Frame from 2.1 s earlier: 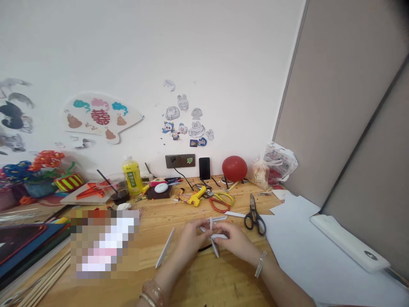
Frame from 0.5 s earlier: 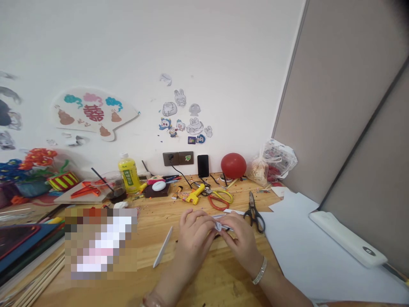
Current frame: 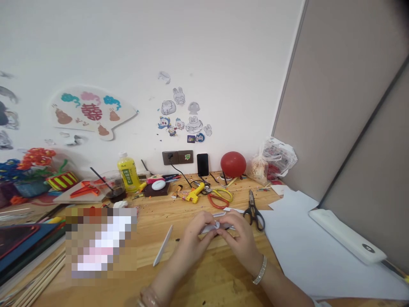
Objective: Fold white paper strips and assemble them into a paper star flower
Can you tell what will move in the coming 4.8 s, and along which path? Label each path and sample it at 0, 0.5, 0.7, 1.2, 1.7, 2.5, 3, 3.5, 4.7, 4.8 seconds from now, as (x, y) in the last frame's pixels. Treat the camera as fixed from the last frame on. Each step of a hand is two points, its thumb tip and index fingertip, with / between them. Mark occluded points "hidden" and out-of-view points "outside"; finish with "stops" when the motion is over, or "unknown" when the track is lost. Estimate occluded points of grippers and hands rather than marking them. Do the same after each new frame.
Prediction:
white paper star flower: (217, 226) (217, 226) (217, 227) (215, 237) (215, 240) stops
left hand: (214, 229)/(216, 229) (217, 231)/(219, 232) (218, 231)/(220, 234) (218, 237)/(215, 236) (217, 235)/(213, 233) (216, 240)/(214, 237) (217, 244)/(215, 240) (216, 242)/(209, 239) (213, 239)/(212, 244) (214, 240)/(213, 244)
right hand: (218, 228)/(218, 226) (218, 229)/(218, 228) (218, 229)/(219, 229) (218, 236)/(221, 232) (213, 232)/(219, 228) (212, 238)/(218, 231) (213, 245)/(215, 233) stops

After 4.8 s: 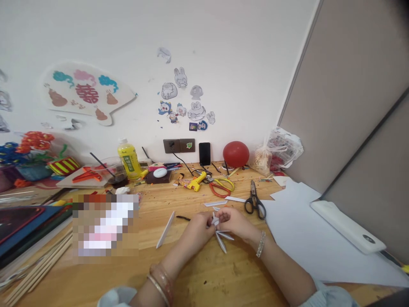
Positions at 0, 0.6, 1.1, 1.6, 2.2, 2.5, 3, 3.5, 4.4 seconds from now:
white paper star flower: (217, 229) (218, 228) (218, 226) (218, 222) (217, 219) (217, 219) (217, 224) (219, 219) (218, 217)
left hand: (215, 226)/(214, 230) (218, 223)/(215, 226) (215, 224)/(215, 228) (212, 222)/(216, 225) (212, 218)/(220, 220) (212, 220)/(220, 219) (213, 222)/(217, 227) (214, 220)/(220, 210) (217, 217)/(218, 214)
right hand: (214, 231)/(215, 222) (217, 224)/(217, 217) (216, 224)/(219, 219) (214, 221)/(218, 219) (220, 215)/(218, 221) (218, 216)/(218, 219) (213, 222)/(219, 220) (219, 216)/(219, 220) (219, 213)/(216, 213)

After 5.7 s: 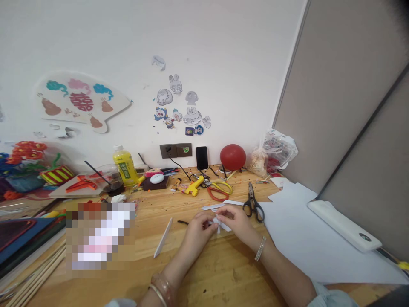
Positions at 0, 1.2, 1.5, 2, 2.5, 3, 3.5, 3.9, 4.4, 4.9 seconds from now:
white paper star flower: (218, 223) (214, 223) (215, 222) (214, 220) (214, 220) (214, 219) (211, 217) (211, 220) (211, 221) (212, 226)
black pipe cleaner: (183, 223) (185, 218) (186, 215) (186, 213) (188, 213) (185, 214) stops
left hand: (217, 224)/(217, 223) (215, 223)/(213, 223) (216, 224)/(213, 222) (214, 225)/(215, 224) (215, 223)/(214, 227) (214, 222)/(214, 225) (210, 220)/(210, 225) (212, 220)/(211, 226) (212, 221)/(211, 227) (214, 231)/(214, 230)
right hand: (217, 217)/(216, 215) (214, 226)/(216, 229) (215, 225)/(215, 227) (216, 222)/(217, 226) (216, 222)/(218, 227) (216, 222)/(218, 225) (211, 231)/(218, 233) (216, 236)/(217, 238) (218, 236)/(219, 239) (215, 227)/(214, 221)

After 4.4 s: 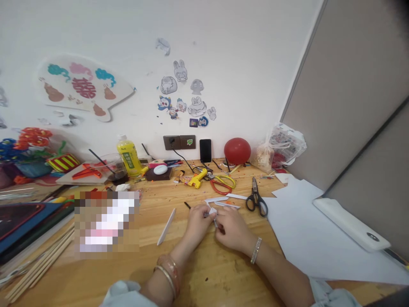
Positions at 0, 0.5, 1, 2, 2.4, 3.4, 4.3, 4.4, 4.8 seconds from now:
white paper star flower: (213, 213) (214, 218) (215, 213) (216, 204) (217, 204) (214, 213) (214, 210) stops
left hand: (214, 213)/(213, 218) (216, 223)/(216, 222) (216, 219)/(212, 213) (216, 214)/(218, 217) (216, 216)/(219, 216) (213, 207)/(217, 212) (212, 210)/(214, 204) (212, 211)/(214, 204) (214, 213)/(217, 203)
right hand: (219, 228)/(220, 230) (217, 219)/(217, 213) (217, 217)/(217, 220) (221, 206)/(220, 211) (221, 206)/(220, 208) (219, 215)/(212, 210) (218, 212)/(218, 217) (219, 212)/(219, 218) (223, 212)/(220, 216)

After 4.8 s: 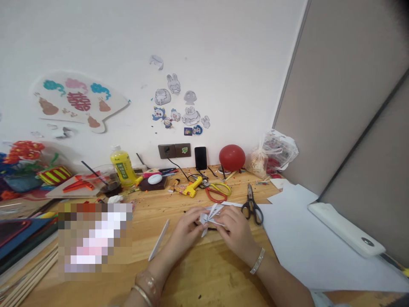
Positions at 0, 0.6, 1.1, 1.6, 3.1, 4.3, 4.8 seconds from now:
white paper star flower: (208, 218) (213, 235) (214, 226) (212, 225) stops
black pipe cleaner: (185, 212) (185, 212) (185, 212) (186, 211) (195, 208) stops
left hand: (208, 223)/(211, 213) (213, 238)/(206, 204) (215, 227)/(205, 210) (216, 221)/(208, 216) (217, 223)/(209, 216) (218, 223)/(215, 216) (217, 222)/(215, 215)

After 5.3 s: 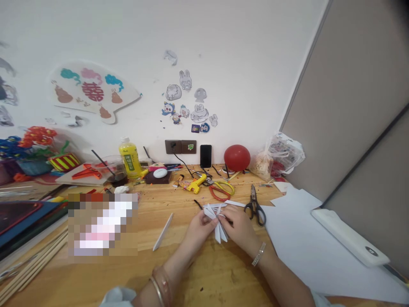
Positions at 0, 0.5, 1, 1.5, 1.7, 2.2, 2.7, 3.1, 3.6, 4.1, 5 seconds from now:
left hand: (222, 219)/(219, 212) (222, 219)/(219, 213) (222, 218)/(219, 212) (221, 219)/(218, 210) (218, 216)/(215, 210) (220, 218)/(216, 212) (216, 222)/(218, 223) (215, 220)/(217, 224) stops
right hand: (220, 216)/(221, 224) (222, 217)/(220, 221) (221, 217)/(220, 220) (224, 212)/(222, 217) (223, 212)/(220, 213) (224, 210)/(224, 217) (219, 218)/(218, 221) (218, 220)/(218, 223) (218, 218)/(218, 222) (218, 218)/(217, 225) (218, 219)/(218, 226)

